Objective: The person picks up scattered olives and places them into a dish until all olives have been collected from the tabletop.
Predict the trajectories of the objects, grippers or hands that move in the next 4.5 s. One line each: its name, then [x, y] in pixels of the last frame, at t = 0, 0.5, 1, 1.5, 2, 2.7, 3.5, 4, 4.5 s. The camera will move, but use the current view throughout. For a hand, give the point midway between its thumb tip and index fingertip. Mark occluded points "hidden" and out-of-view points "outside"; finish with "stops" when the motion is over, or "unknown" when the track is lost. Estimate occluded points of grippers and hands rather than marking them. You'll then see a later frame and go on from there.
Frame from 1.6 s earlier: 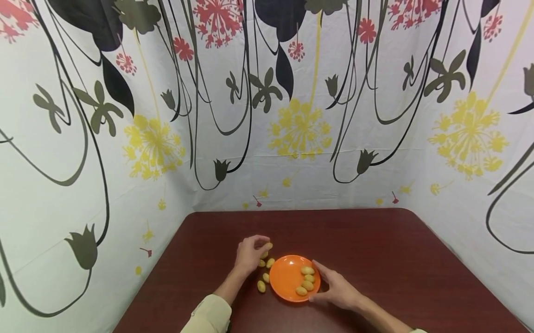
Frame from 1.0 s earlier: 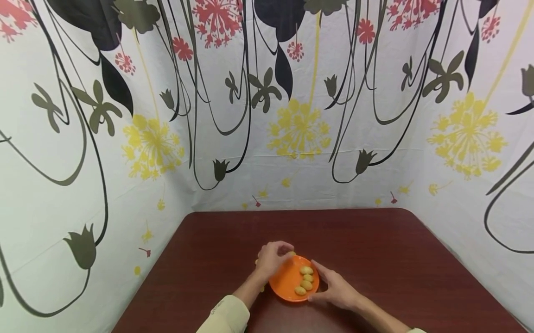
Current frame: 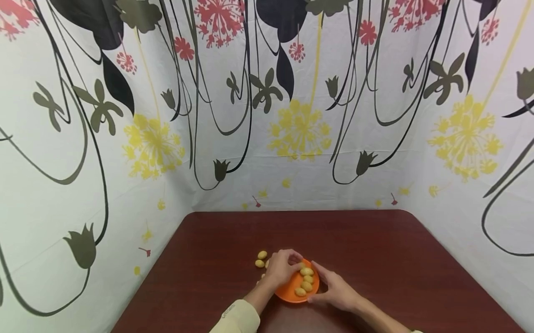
yellow-green olive: [262, 254] [262, 254] [262, 255] [263, 255] [263, 253] [274, 250] [286, 260] [290, 263] [293, 268]
left hand: [308, 263] [296, 256] [270, 247] [270, 251] [269, 250] [281, 247] [292, 257] [297, 262] [299, 267]

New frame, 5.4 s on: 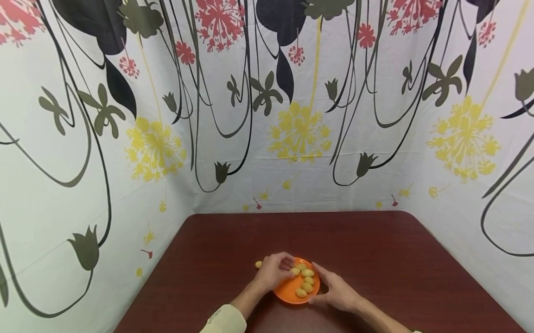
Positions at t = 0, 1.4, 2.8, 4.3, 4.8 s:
yellow-green olive: [259, 265] hidden [259, 264] [274, 256] [284, 263]
left hand: [300, 269] [280, 254] [270, 263] [284, 252] [293, 261]

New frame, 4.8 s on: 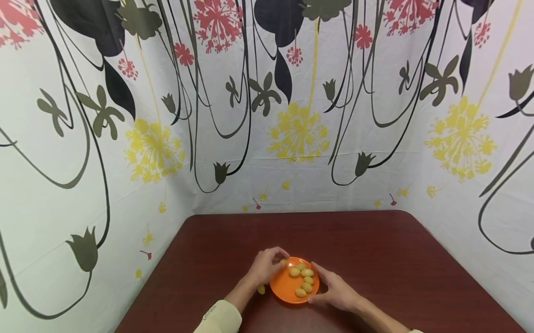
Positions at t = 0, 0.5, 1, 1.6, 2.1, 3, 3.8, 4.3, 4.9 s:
yellow-green olive: [269, 264] [269, 264] [269, 264] [269, 264] [269, 264] [267, 262] [277, 260] [285, 266] [293, 272]
left hand: [292, 261] [297, 264] [297, 263] [280, 251] [277, 262] [275, 260] [284, 258] [291, 264] [298, 271]

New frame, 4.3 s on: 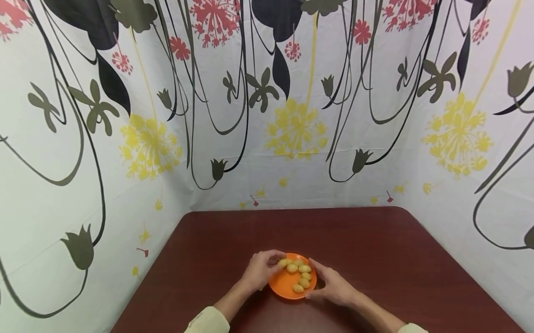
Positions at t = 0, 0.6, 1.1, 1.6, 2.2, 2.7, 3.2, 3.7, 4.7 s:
yellow-green olive: [283, 263] [291, 268] [293, 270] [295, 276] stops
left hand: [289, 261] [296, 268] [299, 270] [302, 273] [298, 271] [280, 261] [272, 266] [271, 272] [268, 273]

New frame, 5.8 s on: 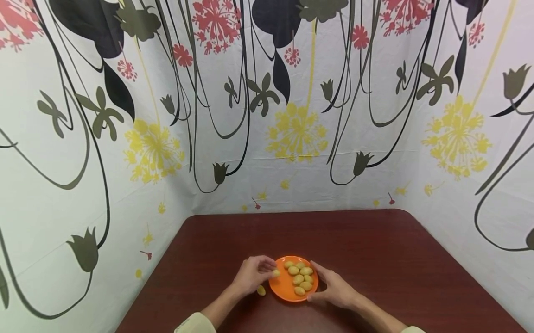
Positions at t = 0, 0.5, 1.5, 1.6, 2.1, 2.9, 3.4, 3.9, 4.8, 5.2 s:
yellow-green olive: [275, 273] [286, 278] [294, 286] stops
yellow-green olive: [261, 290] [261, 290] [261, 290] [261, 290] [261, 290] [261, 290] [261, 291] [260, 292] [273, 269] [286, 274]
left hand: [282, 271] [291, 276] [298, 284] [298, 284] [286, 274] [270, 280] [269, 286] [266, 289] [280, 268] [291, 273]

